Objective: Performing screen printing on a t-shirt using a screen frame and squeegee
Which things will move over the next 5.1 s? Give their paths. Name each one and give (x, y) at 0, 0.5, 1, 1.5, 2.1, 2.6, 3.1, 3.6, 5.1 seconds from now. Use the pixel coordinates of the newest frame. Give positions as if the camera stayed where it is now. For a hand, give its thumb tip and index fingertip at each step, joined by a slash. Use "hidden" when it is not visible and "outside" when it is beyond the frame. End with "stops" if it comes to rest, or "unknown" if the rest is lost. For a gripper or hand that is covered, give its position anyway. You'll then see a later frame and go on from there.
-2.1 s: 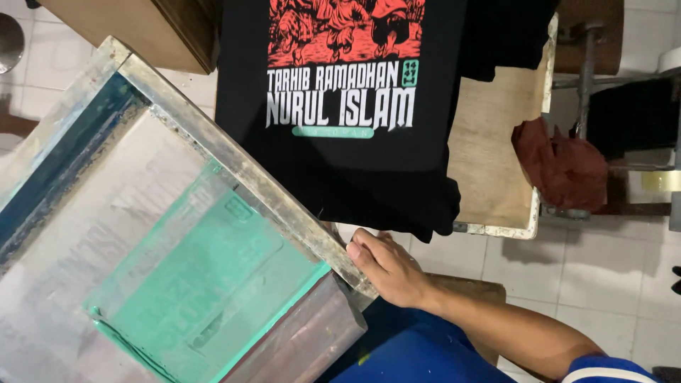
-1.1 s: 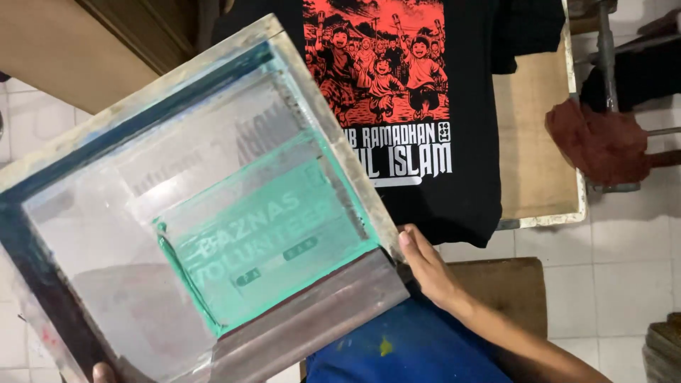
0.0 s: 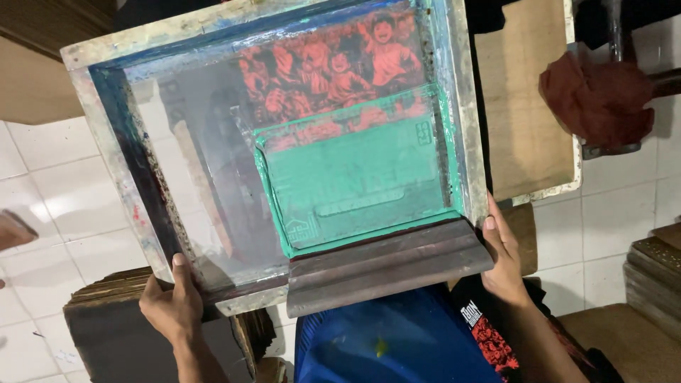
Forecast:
left hand: (179, 258)/(185, 284) (179, 258)/(184, 281) (184, 261)/(176, 301) (184, 262)/(177, 301) (182, 265)/(187, 294) (185, 258)/(179, 297) (186, 257)/(184, 273) (184, 256)/(184, 280) (184, 255)/(182, 284)
right hand: (491, 220)/(491, 197) (491, 223)/(492, 196) (491, 224)/(497, 199) (490, 224)/(497, 201) (484, 225)/(486, 203) (505, 202)/(495, 189) (485, 156)/(489, 128) (485, 157)/(488, 128) (479, 152)/(480, 129)

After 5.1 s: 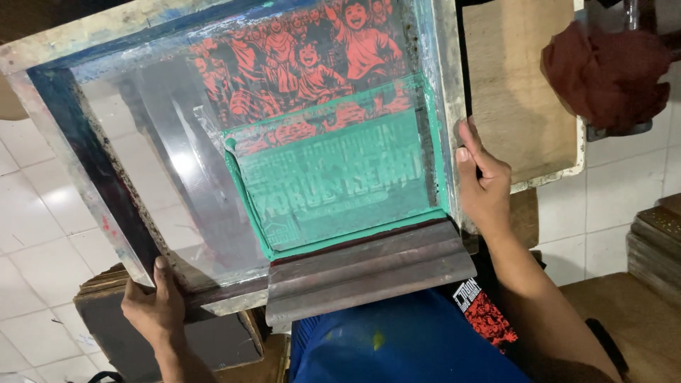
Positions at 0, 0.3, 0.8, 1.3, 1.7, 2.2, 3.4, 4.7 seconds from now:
wooden screen printing frame with green ink: (261, 157) (267, 150) (273, 149) (273, 149) (260, 155) (255, 160) (264, 152) (273, 147)
dark brown squeegee: (367, 272) (372, 267) (374, 265) (374, 266) (369, 270) (366, 270) (367, 269) (371, 240)
left hand: (158, 261)/(160, 289) (151, 310)/(138, 320) (234, 289)/(249, 314) (235, 289)/(247, 318) (232, 291)/(249, 308) (232, 290)/(259, 314) (250, 293)/(243, 288) (254, 291)/(243, 300)
right hand: (460, 152)/(462, 126) (461, 152)/(464, 125) (463, 151)/(465, 125) (461, 151)/(465, 125) (460, 150)/(465, 122) (456, 151)/(460, 124) (457, 152)/(460, 124) (368, 258)/(349, 247)

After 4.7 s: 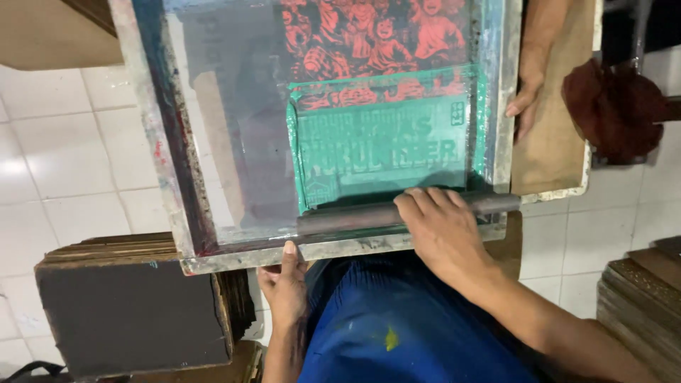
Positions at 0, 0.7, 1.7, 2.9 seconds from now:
wooden screen printing frame with green ink: (328, 115) (334, 111) (311, 117) (333, 111)
dark brown squeegee: (406, 215) (409, 142) (396, 130) (409, 201)
left hand: (287, 248)/(267, 260) (289, 248)/(277, 242) (282, 245)/(276, 258) (290, 247)/(278, 246)
right hand: (418, 218)/(402, 204) (403, 148)/(400, 135) (403, 131)/(389, 119) (401, 198)/(389, 192)

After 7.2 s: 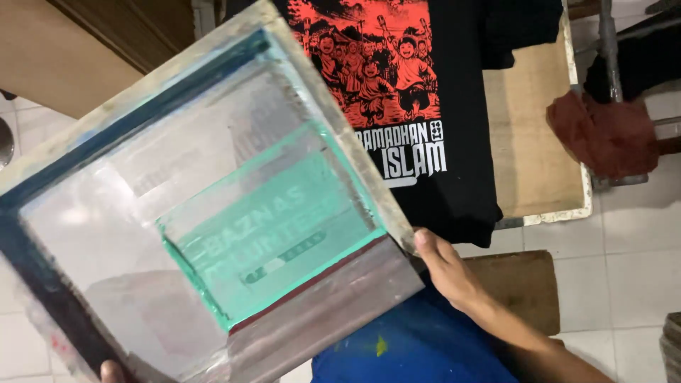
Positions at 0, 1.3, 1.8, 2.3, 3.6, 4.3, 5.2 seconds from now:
wooden screen printing frame with green ink: (197, 218) (324, 138) (329, 139) (333, 143) (328, 140) (330, 138) (322, 135)
dark brown squeegee: (325, 314) (396, 242) (401, 242) (401, 244) (401, 238) (403, 236) (396, 232)
left hand: (121, 317)/(130, 345) (215, 211)/(218, 237) (219, 215)/(216, 245) (219, 217)/(220, 246) (224, 213)/(217, 239) (227, 215)/(212, 226) (280, 249)/(285, 257)
right hand: (420, 233)/(413, 229) (491, 220)/(495, 205) (489, 222)/(493, 203) (493, 230)/(496, 210) (490, 141)/(492, 119) (494, 139)/(497, 119) (484, 137)/(486, 118)

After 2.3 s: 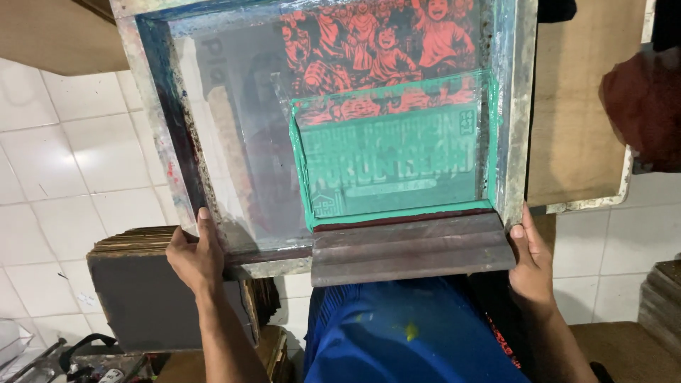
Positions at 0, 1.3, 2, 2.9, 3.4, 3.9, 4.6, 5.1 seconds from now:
wooden screen printing frame with green ink: (332, 126) (326, 126) (328, 125) (317, 121) (325, 119) (338, 118) stops
left hand: (203, 217)/(209, 247) (208, 210)/(204, 237) (212, 216)/(196, 224) (275, 256)/(282, 257) (283, 260)/(288, 281) (284, 261)/(282, 289) (286, 259)/(281, 293) (287, 265)/(282, 287)
right hand: (516, 234)/(521, 208) (532, 134)/(538, 104) (537, 132)/(544, 103) (526, 132)/(532, 103) stops

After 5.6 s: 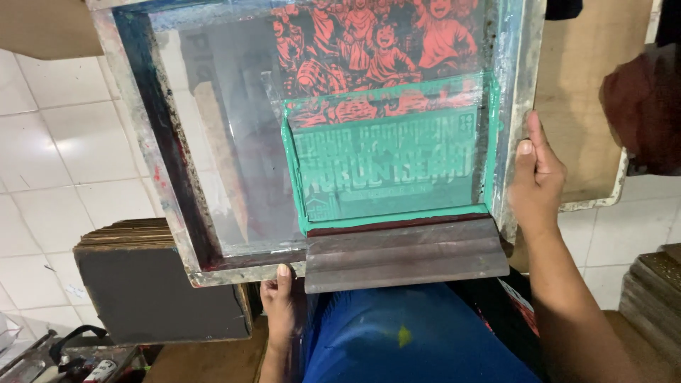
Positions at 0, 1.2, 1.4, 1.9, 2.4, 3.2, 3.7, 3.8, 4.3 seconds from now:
wooden screen printing frame with green ink: (328, 128) (312, 128) (323, 128) (331, 121) (332, 122) (317, 126) (325, 125) (329, 122) (337, 122)
dark brown squeegee: (404, 255) (399, 259) (405, 237) (411, 242) (401, 121) (399, 108) (406, 227) (406, 189) (402, 178)
left hand: (283, 265)/(274, 293) (282, 261)/(275, 287) (282, 263)/(274, 291) (286, 264)/(281, 262) (284, 263)/(281, 260) (281, 263)/(276, 256) (284, 262)/(283, 260) (286, 262)/(286, 264) (286, 263)/(282, 258)
right hand: (527, 145)/(535, 116) (399, 278)/(382, 259) (409, 251)/(384, 226) (413, 248)/(397, 234) (396, 134)/(386, 117) (401, 126)/(386, 104) (411, 226)/(388, 215) (410, 191)/(390, 178) (408, 185)/(385, 172)

